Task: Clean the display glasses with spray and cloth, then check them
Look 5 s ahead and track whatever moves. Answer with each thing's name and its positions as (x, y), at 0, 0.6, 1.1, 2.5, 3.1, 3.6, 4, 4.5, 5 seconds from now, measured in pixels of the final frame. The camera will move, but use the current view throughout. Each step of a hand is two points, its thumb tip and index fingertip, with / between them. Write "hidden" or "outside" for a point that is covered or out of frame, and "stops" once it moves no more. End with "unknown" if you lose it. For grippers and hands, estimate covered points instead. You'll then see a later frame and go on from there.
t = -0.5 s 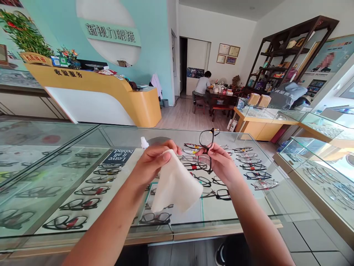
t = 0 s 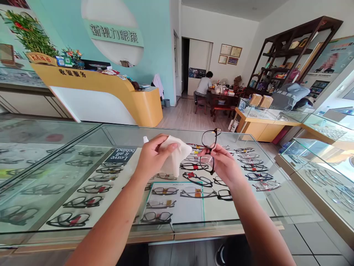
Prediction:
black-framed eyeglasses: (208, 151) (208, 149) (207, 150) (194, 161) (191, 163) (193, 163) (194, 161) (193, 163) (190, 165)
white cleaning cloth: (175, 154) (179, 164) (177, 162) (188, 150) (188, 153) (190, 153) (190, 154) (192, 153) (187, 157)
left hand: (177, 144)/(173, 146) (183, 156)/(178, 152) (179, 154)/(173, 155) (188, 151)/(182, 157) (191, 151)/(181, 151) (192, 154)/(192, 154) (192, 153)/(189, 153) (193, 158)/(192, 158) (190, 152)/(185, 159)
right hand: (211, 152)/(212, 152) (210, 150)/(212, 152) (209, 152)/(212, 155) (194, 160)/(198, 164) (191, 164)/(195, 167) (193, 163)/(195, 166) (195, 161)/(196, 165) (194, 163)/(193, 166) (189, 166)/(186, 169)

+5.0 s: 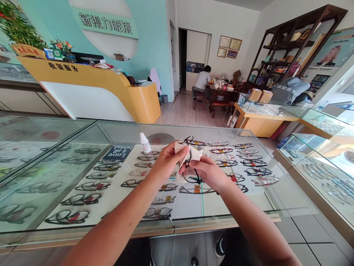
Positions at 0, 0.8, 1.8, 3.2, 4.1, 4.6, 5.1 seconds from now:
black-framed eyeglasses: (190, 162) (192, 160) (192, 161) (192, 161) (192, 160) (193, 159) (207, 145)
white cleaning cloth: (186, 154) (190, 149) (189, 150) (189, 151) (189, 150) (190, 152) (194, 158)
left hand: (189, 148)/(184, 155) (194, 156)/(192, 151) (194, 158)/(189, 152) (192, 159)/(190, 153) (194, 156)/(190, 152) (185, 144)/(190, 153) (187, 146)/(193, 148)
right hand: (188, 162)/(185, 165) (193, 160)/(190, 163) (192, 162)/(188, 164) (193, 162)/(189, 164) (192, 161)/(189, 162) (193, 159)/(192, 164) (210, 145)/(210, 149)

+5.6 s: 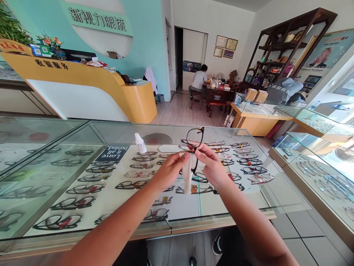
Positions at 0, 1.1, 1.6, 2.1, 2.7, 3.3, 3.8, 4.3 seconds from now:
left hand: (189, 154)/(190, 163) (197, 163)/(190, 164) (199, 166)/(193, 163) (199, 166)/(195, 161) (193, 153)/(191, 163) (199, 166)/(201, 159) (197, 158)/(193, 160) (190, 152)/(186, 165)

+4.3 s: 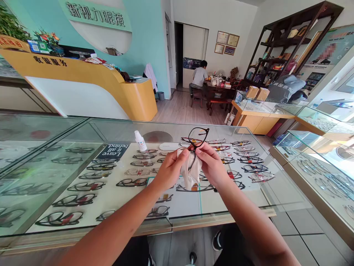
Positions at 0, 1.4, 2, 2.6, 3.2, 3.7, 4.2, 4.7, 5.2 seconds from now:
black-framed eyeglasses: (195, 148) (196, 147) (195, 147) (196, 147) (195, 149) (195, 148) (198, 145) (201, 143) (210, 140)
white cleaning cloth: (190, 169) (190, 166) (191, 166) (191, 165) (190, 169) (191, 168) (191, 165) (186, 163) (163, 143)
left hand: (190, 150)/(187, 163) (192, 152)/(192, 160) (199, 164)/(198, 157) (201, 163)/(198, 158) (196, 154)/(191, 161) (191, 149)/(183, 164) (198, 159)/(198, 154) (183, 145)/(183, 156) (153, 127)/(156, 129)
right hand: (196, 150)/(196, 151) (197, 149)/(198, 149) (197, 148)/(198, 150) (197, 146)/(199, 150) (195, 150)/(196, 153) (195, 150)/(197, 152) (200, 145)/(203, 149) (204, 144)/(205, 148) (213, 138)/(214, 144)

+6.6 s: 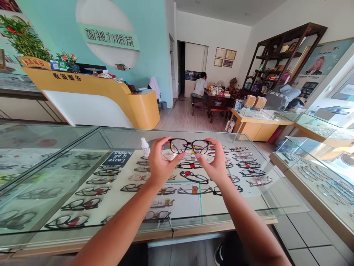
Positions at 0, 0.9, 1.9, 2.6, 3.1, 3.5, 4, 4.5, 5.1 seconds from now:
black-framed eyeglasses: (190, 146) (195, 101) (195, 102) (191, 98) (193, 100) (194, 101) stops
left hand: (185, 151)/(171, 138) (185, 111)/(167, 87) (188, 114)/(166, 88) (183, 109)/(164, 90) (186, 113)/(165, 90) (187, 113)/(166, 91) (190, 114)/(168, 93) (190, 115)/(167, 92) (188, 113)/(168, 91)
right hand: (197, 154)/(205, 141) (206, 111)/(224, 91) (207, 113)/(217, 94) (208, 113)/(216, 96) (209, 114)/(217, 96) (209, 114)/(217, 98) (209, 116)/(216, 99) (211, 117)/(215, 99) (211, 117)/(218, 100)

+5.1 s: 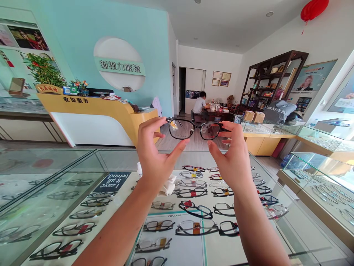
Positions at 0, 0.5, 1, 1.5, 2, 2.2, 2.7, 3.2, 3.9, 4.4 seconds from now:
left hand: (188, 140)/(167, 119) (188, 141)/(167, 119) (187, 138)/(168, 118) (187, 139)/(169, 118) (187, 139)/(166, 119) (191, 142)/(167, 123) (192, 145)/(168, 127) stops

